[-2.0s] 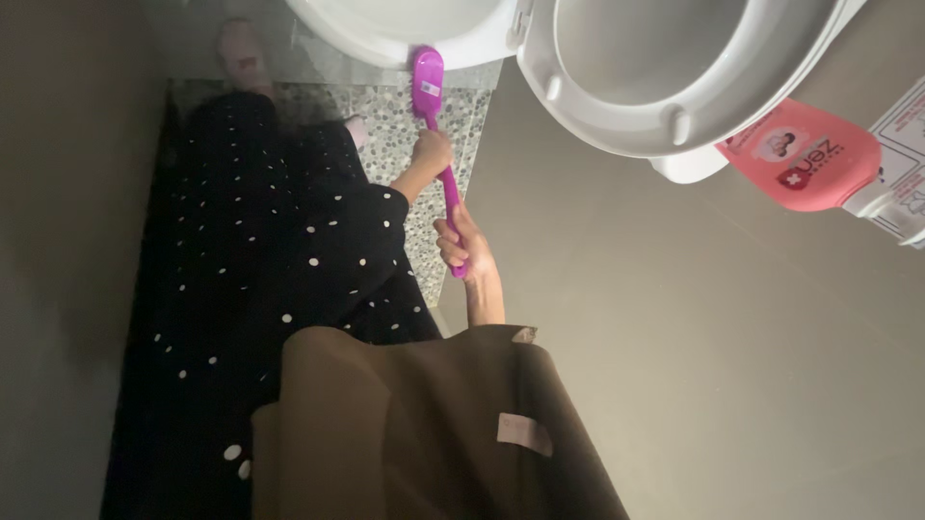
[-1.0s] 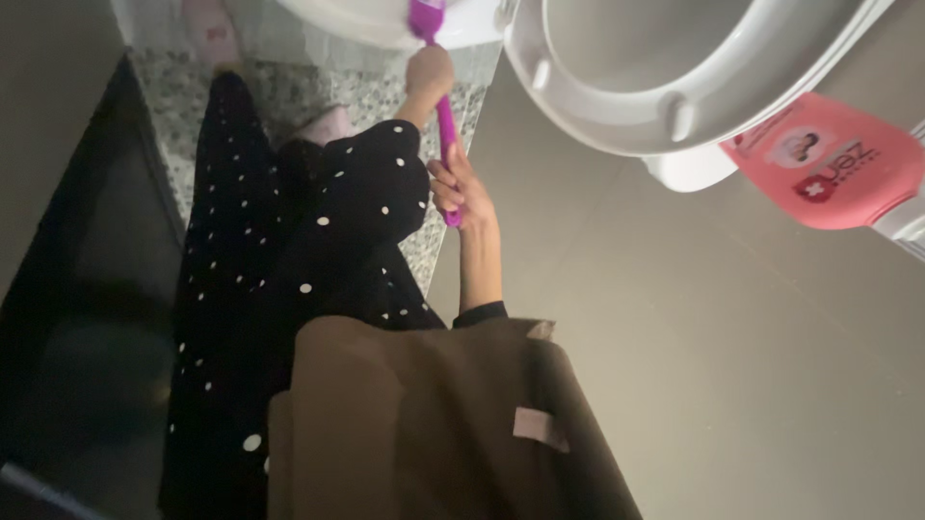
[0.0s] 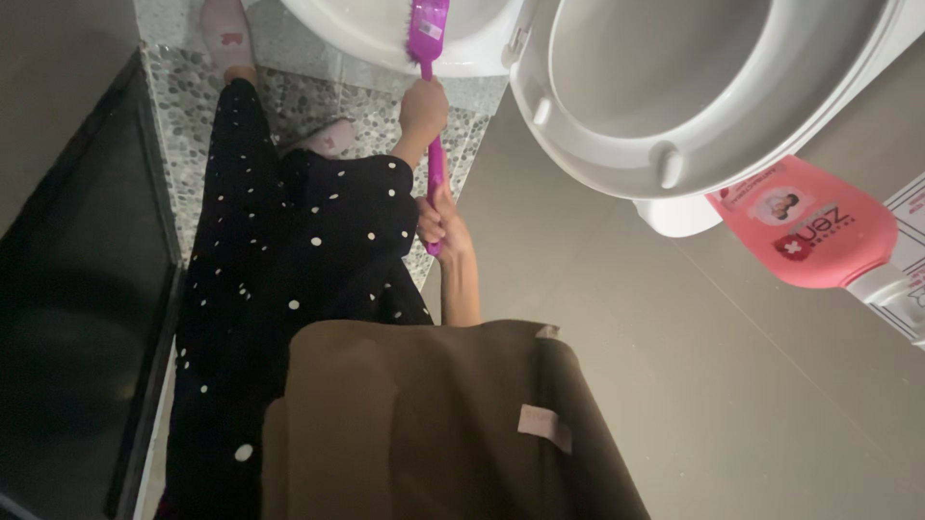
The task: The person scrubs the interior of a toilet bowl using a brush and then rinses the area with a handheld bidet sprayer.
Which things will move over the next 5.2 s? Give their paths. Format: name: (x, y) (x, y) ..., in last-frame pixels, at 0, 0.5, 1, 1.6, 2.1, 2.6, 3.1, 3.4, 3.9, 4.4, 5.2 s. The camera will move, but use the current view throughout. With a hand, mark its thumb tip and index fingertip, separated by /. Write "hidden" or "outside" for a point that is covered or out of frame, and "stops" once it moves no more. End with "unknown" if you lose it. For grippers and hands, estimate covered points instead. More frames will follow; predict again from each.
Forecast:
purple toilet brush: (432, 121) (420, 107) (426, 132) (437, 197) (444, 221) (454, 177) (436, 135) (443, 130) (487, 165) (515, 159) (554, 85)
left hand: (435, 78)/(433, 97) (417, 52)/(412, 68) (430, 88)/(421, 99) (444, 176)/(434, 178) (452, 192)/(445, 204) (459, 142)/(455, 156) (443, 86)/(442, 103) (448, 101)/(436, 111) (355, 122)/(347, 126) (329, 120)/(321, 125) (285, 103)/(275, 110)
right hand: (446, 186)/(441, 156) (438, 149)/(428, 123) (430, 186)/(430, 160) (442, 259)/(441, 241) (435, 281)/(444, 252) (458, 236)/(459, 209) (437, 184)/(438, 157) (443, 196)/(444, 170) (490, 221)/(496, 203) (509, 201)/(520, 184) (537, 138)/(555, 122)

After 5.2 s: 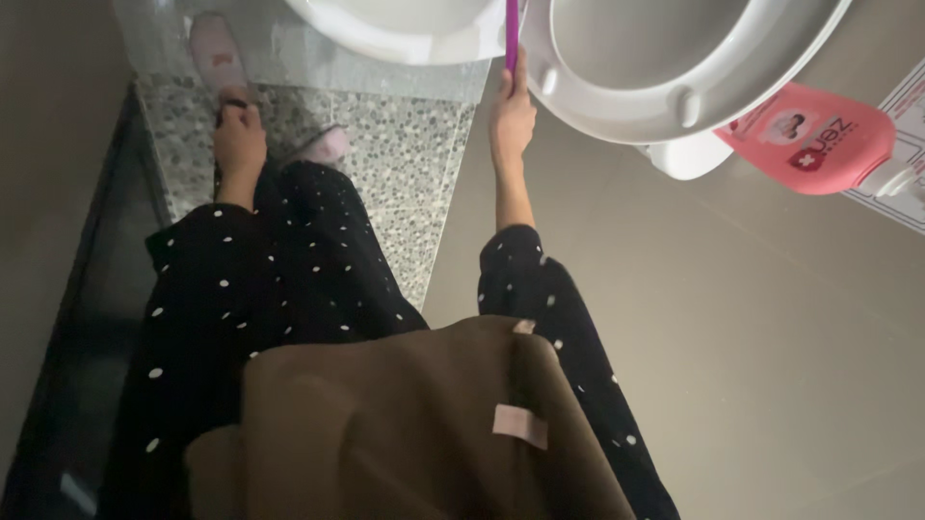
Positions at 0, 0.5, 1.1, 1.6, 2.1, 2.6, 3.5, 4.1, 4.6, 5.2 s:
purple toilet brush: (512, 29) outside outside outside outside outside outside outside outside (337, 40)
left hand: (254, 109)/(248, 118) (238, 93)/(235, 105) (238, 87)/(231, 93) (234, 56)/(224, 57) (235, 39)/(225, 45) (228, 42)/(222, 52) (224, 34)/(218, 44) (216, 27)/(208, 37) outside outside
right hand: (505, 88)/(522, 68) (505, 46)/(527, 15) (511, 14)/outside outside outside (474, 0)/outside outside (407, 44)/(397, 6) (392, 45)/(384, 5) (371, 111)/(376, 77)

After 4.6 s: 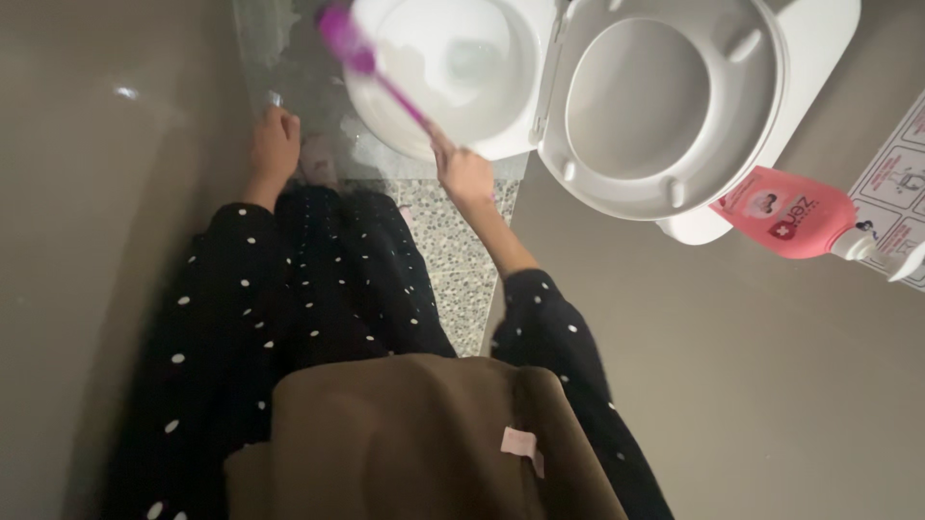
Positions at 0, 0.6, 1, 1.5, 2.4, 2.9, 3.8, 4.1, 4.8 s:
purple toilet brush: (403, 100) (387, 147) (383, 165) (443, 253) (396, 198) (502, 218) (519, 192) (502, 167) (523, 134)
left hand: (294, 118)/(286, 118) (310, 121)/(300, 105) (311, 136)/(301, 121) (312, 149)/(303, 135) (325, 159)/(317, 146) (332, 165)/(323, 153) (335, 150)/(326, 137) (331, 144)/(323, 134) (320, 131)/(312, 122)
right hand: (432, 149)/(426, 120) (413, 201)/(418, 174) (397, 217)/(399, 186) (453, 297)/(456, 275) (409, 245)/(412, 226) (492, 265)/(502, 246) (516, 233)/(526, 215) (504, 210)/(511, 187) (531, 153)/(524, 129)

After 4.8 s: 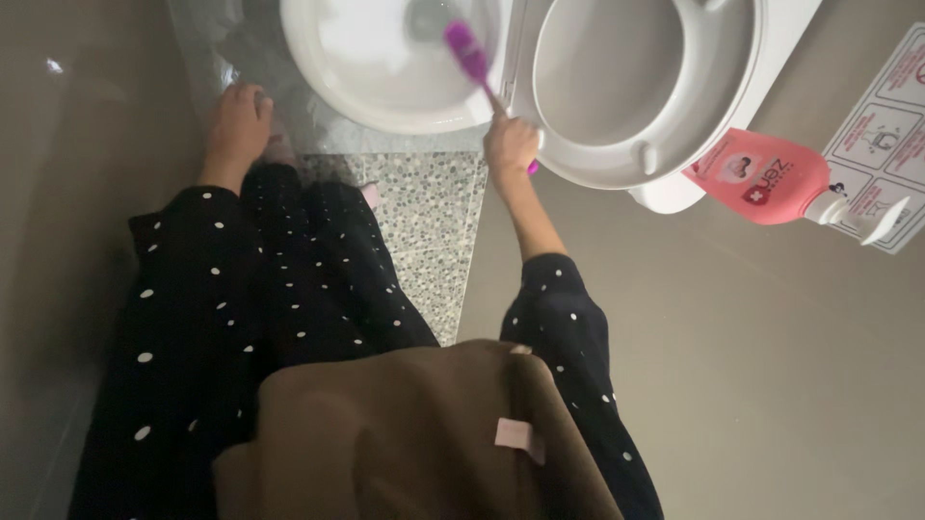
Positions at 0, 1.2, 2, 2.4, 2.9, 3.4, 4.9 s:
purple toilet brush: (493, 98) (398, 131) (359, 90) (354, 84) (417, 18) (494, 48) (541, 44)
right hand: (502, 119)/(494, 93) (435, 169)/(437, 145) (378, 136)/(382, 109) (375, 138)/(379, 106) (433, 74)/(436, 40) (467, 81)/(474, 86) (523, 76)/(507, 92)

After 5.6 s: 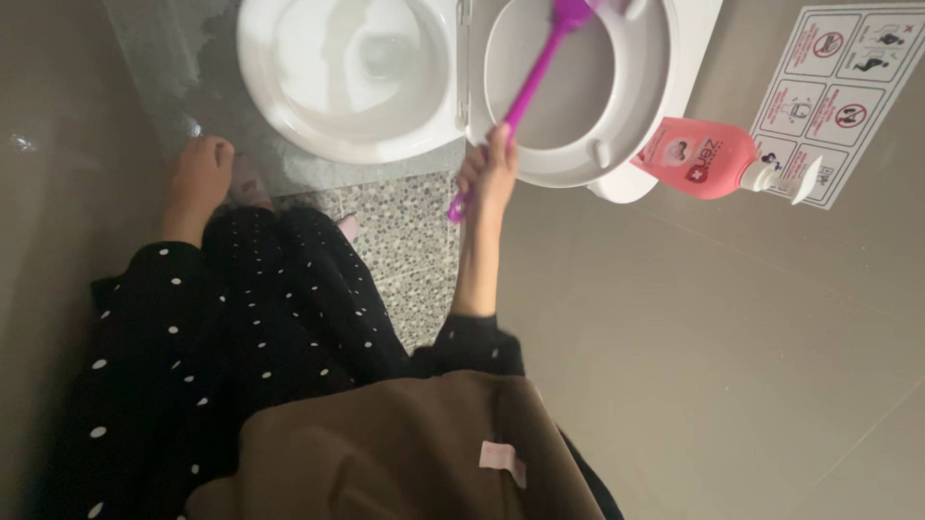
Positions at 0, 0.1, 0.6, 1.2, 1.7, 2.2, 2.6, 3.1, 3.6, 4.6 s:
purple toilet brush: (530, 87) (533, 90) (563, 116) (553, 131) (553, 131) (545, 155) (532, 189) (526, 209) (495, 198) (458, 195)
left hand: (225, 146)/(222, 146) (225, 147)/(222, 146) (226, 146)/(222, 146) (249, 155)/(242, 155) (259, 168)/(253, 167) (266, 174)/(259, 172) (270, 175)/(265, 172) (271, 177)/(265, 174) (278, 178)/(272, 180) (267, 172)/(262, 171)
right hand: (504, 129)/(489, 143) (497, 135)/(487, 145) (511, 169)/(499, 176) (526, 183)/(510, 191) (528, 175)/(512, 184) (500, 201)/(498, 204) (490, 237)/(481, 245) (482, 264)/(479, 271) (460, 258)/(460, 265) (441, 238)/(438, 247)

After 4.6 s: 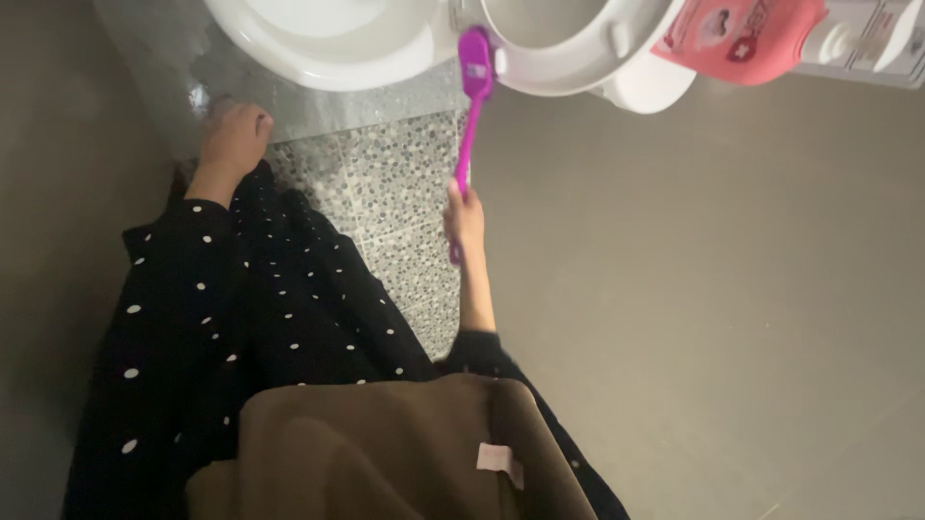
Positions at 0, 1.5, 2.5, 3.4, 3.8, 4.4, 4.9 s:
purple toilet brush: (468, 137) (403, 16) (405, 116) (454, 143) (375, 121) (301, 61) (345, 57)
left hand: (267, 121)/(263, 121) (240, 92)/(239, 95) (230, 81)/(228, 83) (236, 85)/(234, 89) (242, 82)/(238, 83) (223, 78)/(222, 80) (225, 72)/(225, 74)
right hand: (452, 185)/(450, 195) (408, 84)/(425, 59) (430, 181)/(429, 152) (454, 200)/(462, 177) (387, 190)/(388, 160) (343, 120)/(328, 85) (381, 109)/(367, 77)

